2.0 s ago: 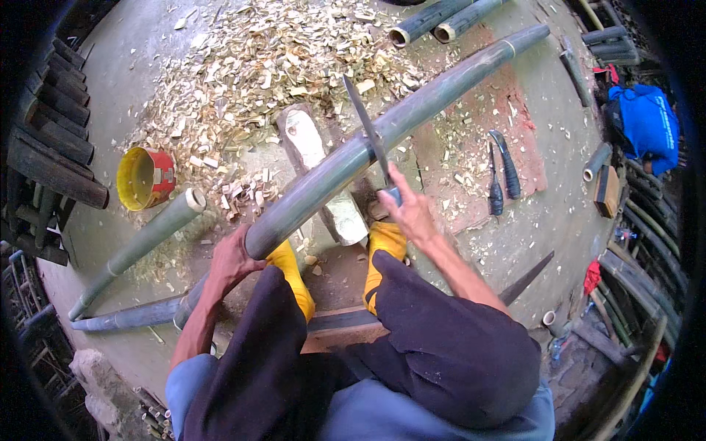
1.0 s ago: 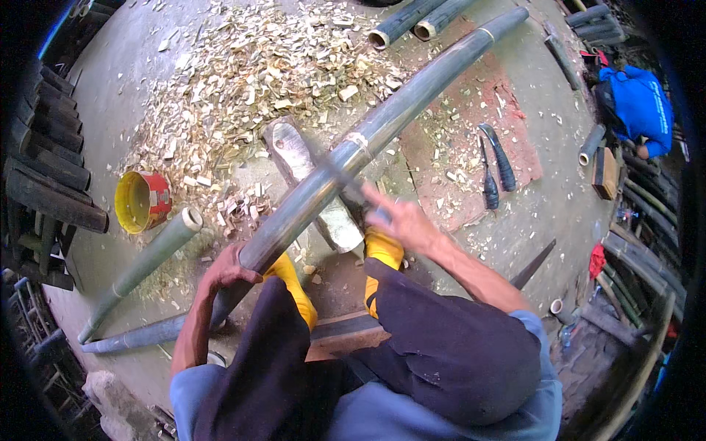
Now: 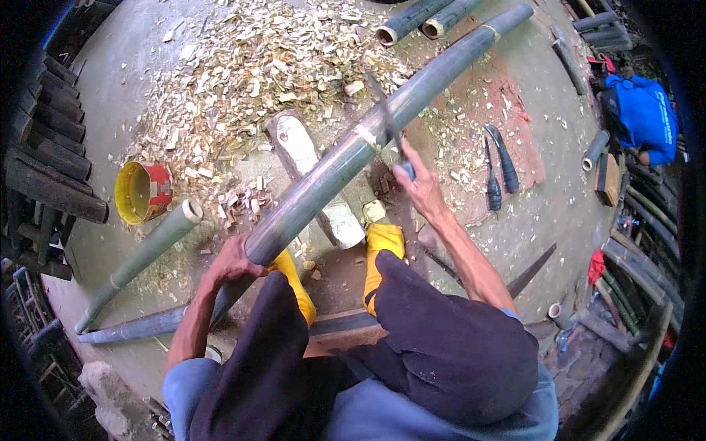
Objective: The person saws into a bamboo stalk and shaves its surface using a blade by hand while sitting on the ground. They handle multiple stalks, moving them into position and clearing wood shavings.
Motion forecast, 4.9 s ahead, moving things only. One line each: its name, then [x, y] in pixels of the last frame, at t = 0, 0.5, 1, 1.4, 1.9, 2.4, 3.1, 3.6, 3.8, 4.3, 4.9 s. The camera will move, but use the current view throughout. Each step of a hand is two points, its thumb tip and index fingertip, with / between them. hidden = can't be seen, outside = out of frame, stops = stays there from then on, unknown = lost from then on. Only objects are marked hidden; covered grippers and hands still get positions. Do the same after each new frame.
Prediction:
long dark gray-green bamboo pole: [362, 141] [358, 141] [356, 148] [359, 152] [356, 159] [349, 162] [340, 173] stops
machete with blue handle: [388, 119] [351, 168] [381, 140] [415, 117] [378, 139] [395, 119] [352, 145] [352, 145] [343, 147] [337, 149] [399, 116]
left hand: [262, 274]/[256, 245] [259, 275]/[261, 249] [238, 292]/[222, 268] [226, 274]/[214, 249] [225, 276]/[215, 249] [220, 282]/[207, 253] [217, 288]/[205, 259] [218, 290]/[208, 262] [218, 294]/[207, 266] [219, 298]/[206, 272] [221, 301]/[207, 276]
right hand: [389, 183]/[392, 153] [385, 202]/[384, 171] [401, 189]/[400, 189] [422, 155]/[419, 155] [385, 201]/[385, 179] [408, 173]/[409, 155] [363, 210]/[364, 189] [357, 209]/[358, 191] [369, 204]/[371, 182] [366, 202]/[367, 183] [395, 169]/[399, 157]

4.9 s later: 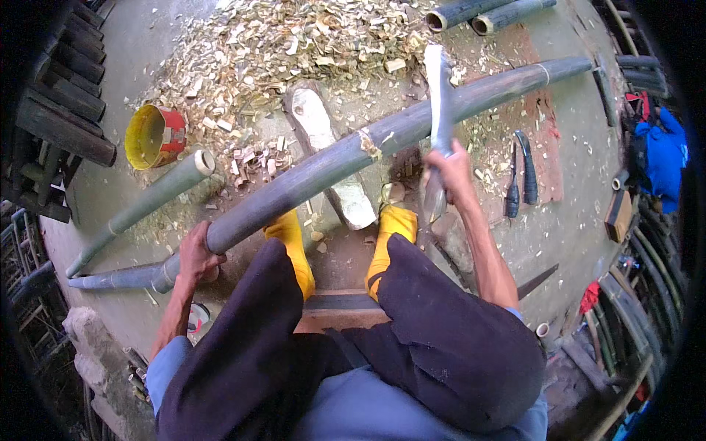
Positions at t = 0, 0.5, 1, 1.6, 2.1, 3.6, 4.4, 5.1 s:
long dark gray-green bamboo pole: [364, 147] [359, 149] [355, 150] [356, 150] [356, 150] [356, 151] [345, 158] [341, 147]
machete with blue handle: [441, 105] [371, 121] [381, 123] [394, 116] [326, 158] [396, 122] [357, 141] [432, 141]
left hand: [221, 257]/[211, 229] [221, 257]/[213, 230] [218, 264]/[209, 234] [217, 263]/[209, 236] [215, 264]/[207, 237] [213, 262]/[201, 236] [215, 269]/[210, 242] [201, 279]/[185, 254]
right hand: [427, 157]/[432, 145] [389, 186]/[393, 172] [394, 186]/[396, 159] [391, 185]/[393, 167] [366, 224]/[362, 204] [392, 189]/[393, 169] [369, 208]/[373, 197] [408, 199]/[418, 191]

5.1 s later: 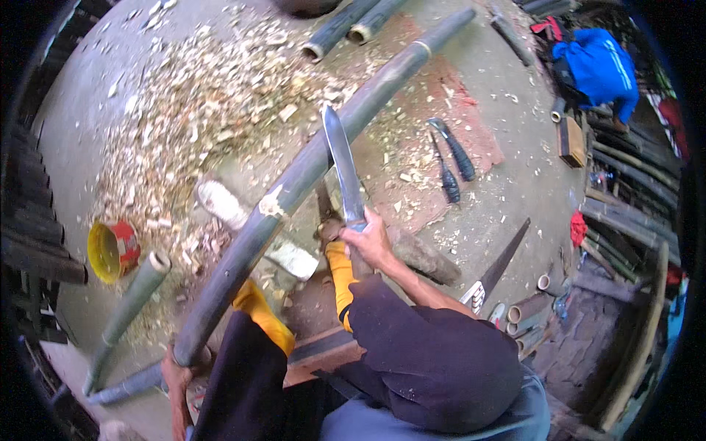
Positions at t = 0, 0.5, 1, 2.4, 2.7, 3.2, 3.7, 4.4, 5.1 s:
long dark gray-green bamboo pole: [276, 202] [323, 155] [326, 134] [327, 136] [321, 138] stops
machete with blue handle: [344, 168] [355, 165] [275, 217] [277, 175] [274, 184] [257, 212] [276, 179] [262, 192] [263, 204]
left hand: [197, 363]/[175, 344] [250, 262]/[234, 226] [258, 273]/[239, 244] [271, 264]/[244, 246] [267, 261]/[239, 246] [265, 266]/[238, 251] [268, 267]/[239, 251] [265, 265]/[237, 249] [266, 273]/[246, 253]
right hand: [342, 231]/[349, 219] [361, 234]/[365, 211] [314, 268]/[318, 245] [304, 231]/[304, 221] [309, 240]/[307, 225] [292, 266]/[293, 249] [293, 243]/[294, 225] [292, 251]/[289, 232] [301, 259]/[297, 239]

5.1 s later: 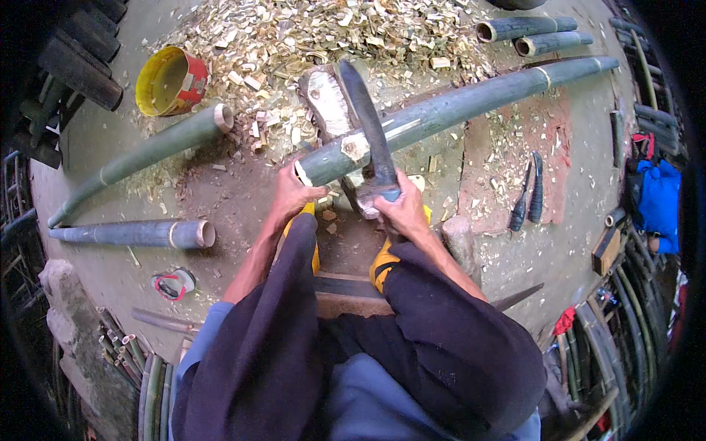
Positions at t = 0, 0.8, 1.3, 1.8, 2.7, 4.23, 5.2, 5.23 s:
long dark gray-green bamboo pole: [455, 106] [459, 104] [461, 100] [460, 99] [468, 98] [468, 93] stops
machete with blue handle: [372, 125] [363, 153] [326, 148] [326, 153] [386, 110] [385, 131] [337, 155] [369, 130]
left hand: [330, 191]/[316, 160] [333, 191]/[325, 167] [333, 180]/[315, 149] [336, 181]/[323, 147] [340, 173]/[324, 141] [339, 173]/[327, 154] [340, 184]/[330, 180] [339, 184]/[329, 180]
right hand: [378, 197]/[382, 176] [373, 205]/[384, 162] [365, 211]/[360, 170] [375, 203]/[377, 162] [392, 182]/[410, 142] [390, 189]/[406, 150] [387, 209]/[382, 172] [393, 198]/[395, 159]

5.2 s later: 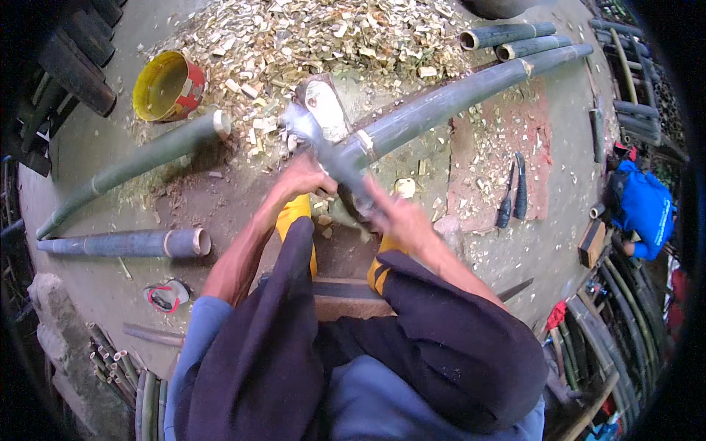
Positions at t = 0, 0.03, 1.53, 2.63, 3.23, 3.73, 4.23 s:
long dark gray-green bamboo pole: [452, 98] [450, 98] [456, 95] [454, 95] [443, 94] [323, 129] [326, 98]
machete with blue handle: [331, 160] [361, 135] [420, 109] [398, 120] [459, 124] [484, 152] [483, 153]
left hand: [334, 188]/[324, 185] [333, 188]/[323, 185] [341, 184]/[328, 174] [338, 189]/[319, 164] [322, 195]/[306, 165] [141, 265]/[125, 238] [306, 118]/[311, 75]
right hand: [380, 211]/[375, 175] [385, 200]/[386, 163] [397, 180]/[415, 143] [387, 193]/[397, 153] [440, 165]/[462, 144] [473, 188]/[495, 174] [467, 191]/[496, 175]

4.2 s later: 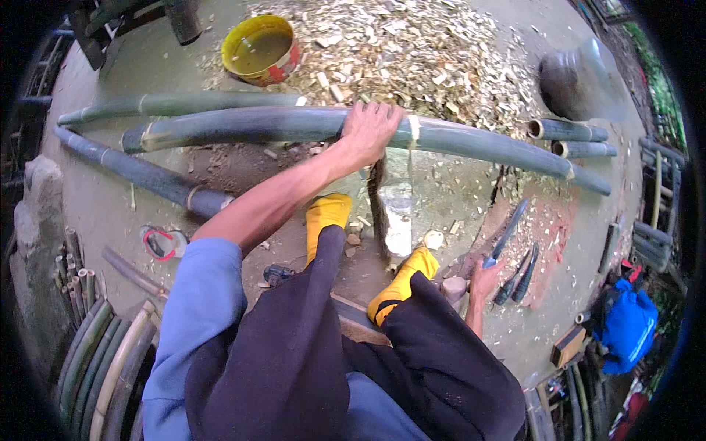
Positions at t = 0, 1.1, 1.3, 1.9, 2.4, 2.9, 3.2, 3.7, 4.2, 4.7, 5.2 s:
long dark gray-green bamboo pole: [386, 129] [275, 165] [271, 177] [201, 131] [176, 145] [118, 169] stops
machete with blue handle: [507, 232] [521, 221] [512, 226] [512, 234] [512, 232] hidden hidden hidden hidden hidden hidden
left hand: [374, 143]/[395, 107] [315, 207]/[341, 173] [313, 206]/[330, 183] [251, 158]/[253, 129] [303, 180]/[307, 162] [239, 290]/[231, 280] [280, 367]/[277, 364] [300, 393]/[294, 389] outside outside outside
right hand: [481, 261]/[511, 255] [485, 257]/[513, 256] [483, 257]/[510, 256] [486, 259]/[513, 256] [485, 258]/[510, 258] [485, 214]/[506, 206] [442, 140]/[462, 113] [314, 144]/[319, 102] [296, 153]/[297, 112] [286, 163]/[283, 137] [231, 176]/[226, 156]

